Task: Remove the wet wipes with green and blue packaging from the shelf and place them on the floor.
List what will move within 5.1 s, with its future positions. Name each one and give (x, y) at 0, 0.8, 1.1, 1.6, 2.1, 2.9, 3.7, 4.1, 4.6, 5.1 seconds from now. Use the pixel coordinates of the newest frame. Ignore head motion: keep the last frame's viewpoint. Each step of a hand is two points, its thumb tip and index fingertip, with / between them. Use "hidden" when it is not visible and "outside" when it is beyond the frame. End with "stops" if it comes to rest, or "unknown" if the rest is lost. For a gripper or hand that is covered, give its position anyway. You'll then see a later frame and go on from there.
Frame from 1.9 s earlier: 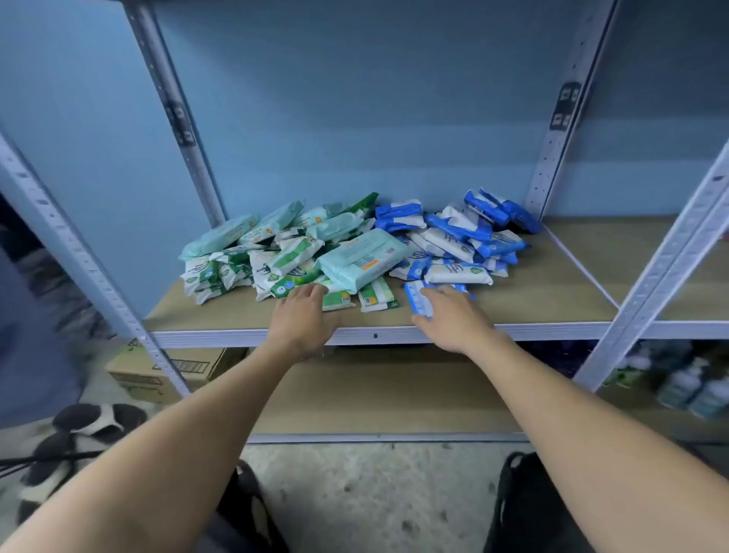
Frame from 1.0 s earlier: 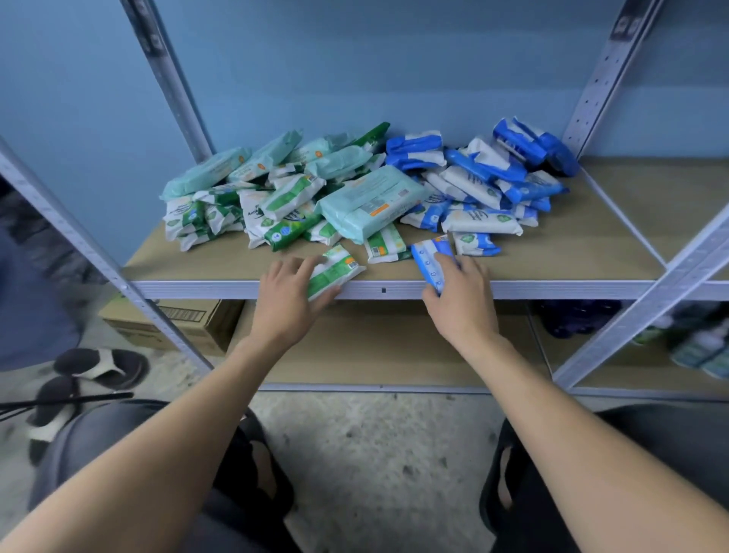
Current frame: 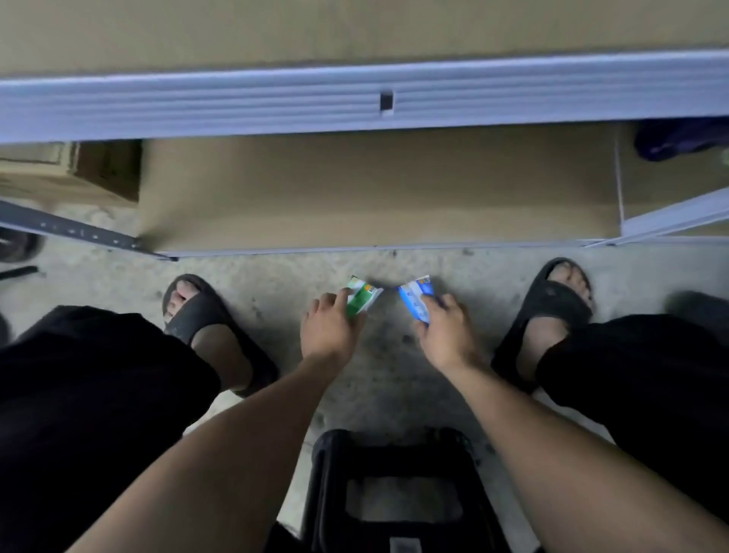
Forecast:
small blue wipes pack: (416, 299) (408, 303) (415, 314) stops
small green wipes pack: outside outside outside outside outside outside outside (490, 22) (358, 268) (328, 292)
small blue and white wipes pack: outside outside outside outside outside outside outside outside (441, 254) (422, 286)
left hand: (362, 309)/(348, 291) (368, 328)/(360, 304) (365, 321)/(356, 294) (407, 302)/(396, 246) outside outside outside (486, 130)/outside (365, 305)/(349, 258) (335, 310)/(322, 287)
right hand: (419, 323)/(424, 304) (413, 330)/(417, 308) (423, 319)/(419, 298) (473, 297)/(473, 205) outside outside outside (674, 99)/outside (441, 300)/(451, 237) (425, 303)/(430, 273)

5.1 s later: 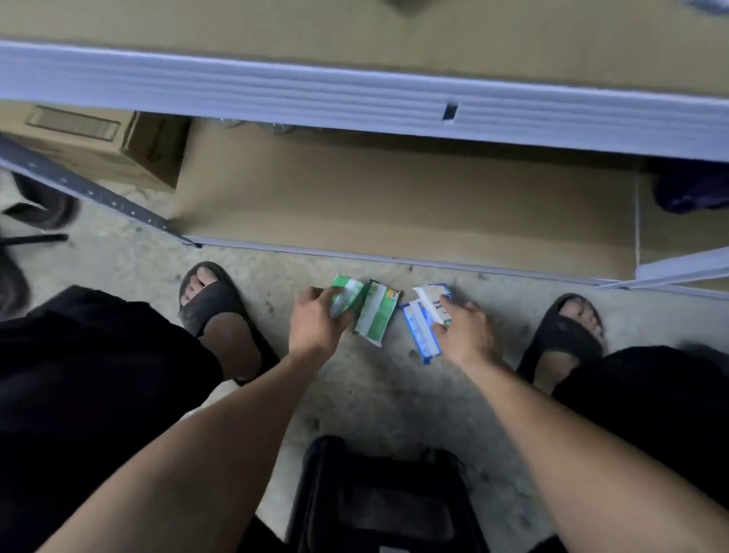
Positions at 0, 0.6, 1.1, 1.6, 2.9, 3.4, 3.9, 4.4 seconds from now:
small green and white wipes pack: outside outside outside outside outside outside (219, 41) (342, 220)
small blue and white wipes pack: outside outside outside outside outside outside (637, 84) (465, 231)
left hand: (349, 313)/(338, 290) (350, 330)/(345, 297) (361, 305)/(357, 274) (318, 218)/(323, 172) outside (217, 38)/outside (235, 125)/outside (338, 282)/(325, 179)
right hand: (437, 319)/(444, 291) (441, 330)/(443, 303) (424, 301)/(426, 275) (497, 168)/(504, 90) outside outside (608, 174)/(686, 30) (451, 299)/(498, 189)

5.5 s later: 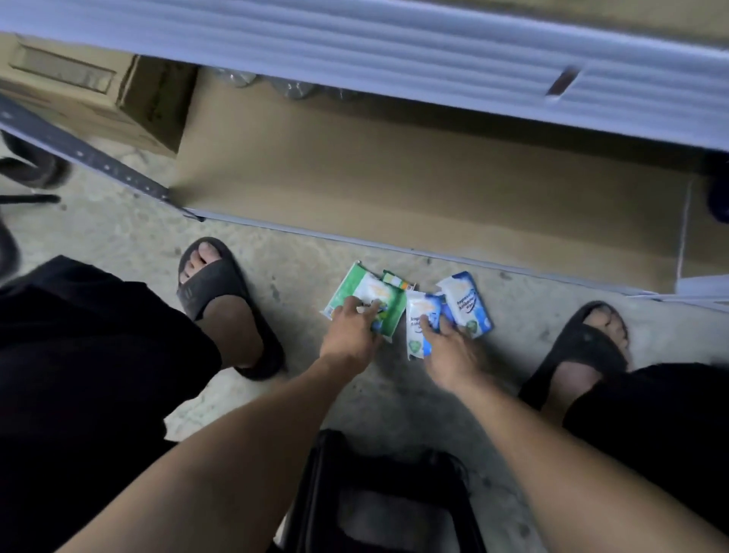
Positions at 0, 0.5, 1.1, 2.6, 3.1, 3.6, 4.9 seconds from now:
small green and white wipes pack: (379, 303) (371, 320) stops
small green wipes pack: outside outside outside outside outside outside (390, 292)
small blue and white wipes pack: outside outside outside outside outside outside (446, 297)
left hand: (375, 330)/(378, 302) (377, 339)/(371, 314) (371, 288)/(371, 238) outside outside outside (394, 308)/(392, 285)
right hand: (427, 355)/(425, 313) (442, 350)/(437, 320) (485, 337)/(487, 235) outside outside outside (444, 321)/(455, 303)

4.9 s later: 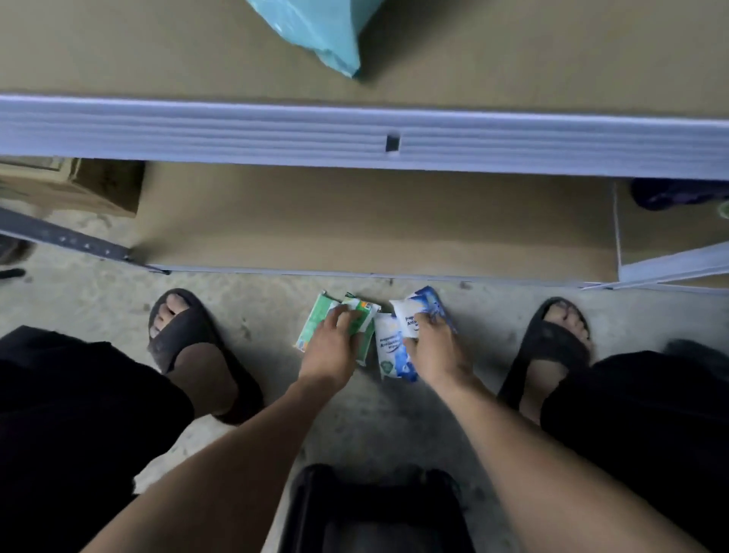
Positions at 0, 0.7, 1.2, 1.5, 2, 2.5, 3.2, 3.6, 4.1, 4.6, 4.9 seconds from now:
large teal wipes pack: (319, 25) (319, 25) (319, 25) (319, 25) outside outside outside outside outside (133, 225) (209, 324)
large blue and white wipes pack: hidden hidden hidden hidden hidden outside hidden hidden hidden (287, 329) (305, 390)
left hand: (358, 333)/(355, 311) (380, 344)/(376, 313) (485, 346)/(470, 266) outside outside outside outside outside unknown
right hand: (409, 338)/(418, 319) (429, 337)/(432, 308) (534, 308)/(563, 199) outside unknown

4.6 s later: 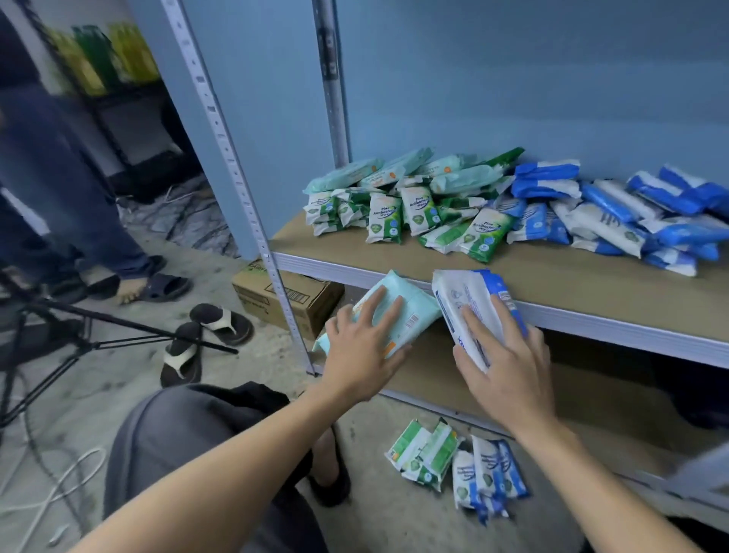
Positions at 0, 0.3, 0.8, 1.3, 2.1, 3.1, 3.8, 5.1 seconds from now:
large teal wipes pack: (385, 318) (373, 383) (387, 429) (397, 443) (390, 440) stops
large blue and white wipes pack: (478, 312) (456, 370) (462, 434) (463, 445) (467, 452) stops
small green and white wipes pack: (385, 218) (385, 218) (385, 218) (385, 218) (385, 218) (387, 213) (386, 210) (399, 378)
small green and white wipes pack: (485, 234) (485, 234) (485, 234) (485, 234) (485, 234) (488, 227) (492, 234) (446, 380)
left hand: (410, 345)/(398, 300) (397, 400)/(384, 360) (409, 433)/(396, 408) (404, 448)/(396, 424) (376, 376)/(376, 357) (400, 229)/(387, 210) (396, 227)/(384, 211) (402, 400)/(402, 379)
right hand: (459, 348)/(464, 312) (448, 408)/(448, 372) (451, 450)/(453, 427) (450, 466)/(457, 440) (407, 360)/(414, 346) (458, 241)/(464, 230) (486, 246)/(496, 221) (451, 407)/(450, 381)

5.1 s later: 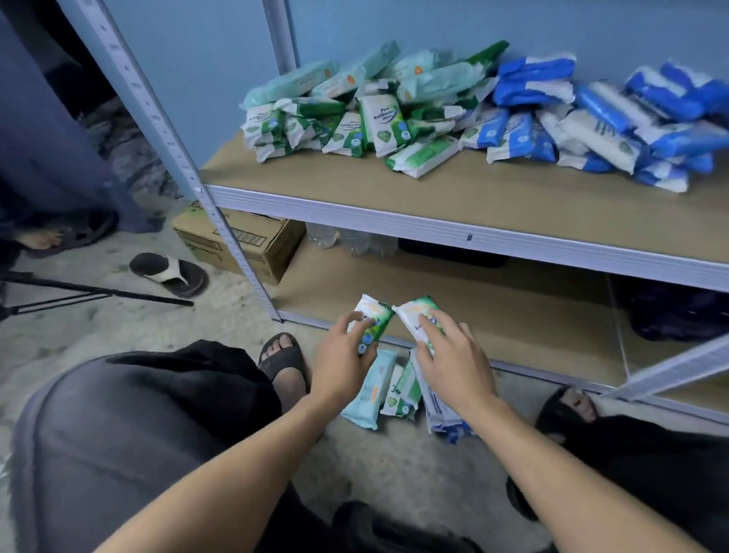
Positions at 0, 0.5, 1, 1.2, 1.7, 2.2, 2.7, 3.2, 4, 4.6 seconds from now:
small green and white wipes pack: (369, 320) (383, 364) (391, 374) stops
small green and white wipes pack: (419, 319) (439, 368) (433, 374) stops
small green and white wipes pack: (263, 124) (263, 124) (263, 124) (263, 124) (263, 124) (263, 124) (263, 124) (265, 117) (285, 166) (378, 308)
small green wipes pack: (424, 155) (424, 155) (424, 155) (424, 155) (424, 155) (424, 155) (424, 155) (436, 155) (439, 187) (429, 309)
left hand: (373, 344)/(372, 322) (387, 372)/(383, 357) (393, 394)/(393, 367) (388, 389)/(390, 375) (372, 351)/(372, 338) (345, 215)/(345, 201) (292, 141)/(270, 106) (284, 123)/(268, 127) (287, 191)/(278, 171) (377, 336)/(375, 311)
right hand: (424, 347)/(423, 320) (433, 374)/(436, 361) (432, 399)/(431, 367) (430, 391)/(432, 371) (412, 344)/(414, 334) (400, 203)/(398, 190) (383, 176)/(385, 159) (426, 174)/(441, 164) (440, 203)/(446, 171) (433, 334)/(433, 295)

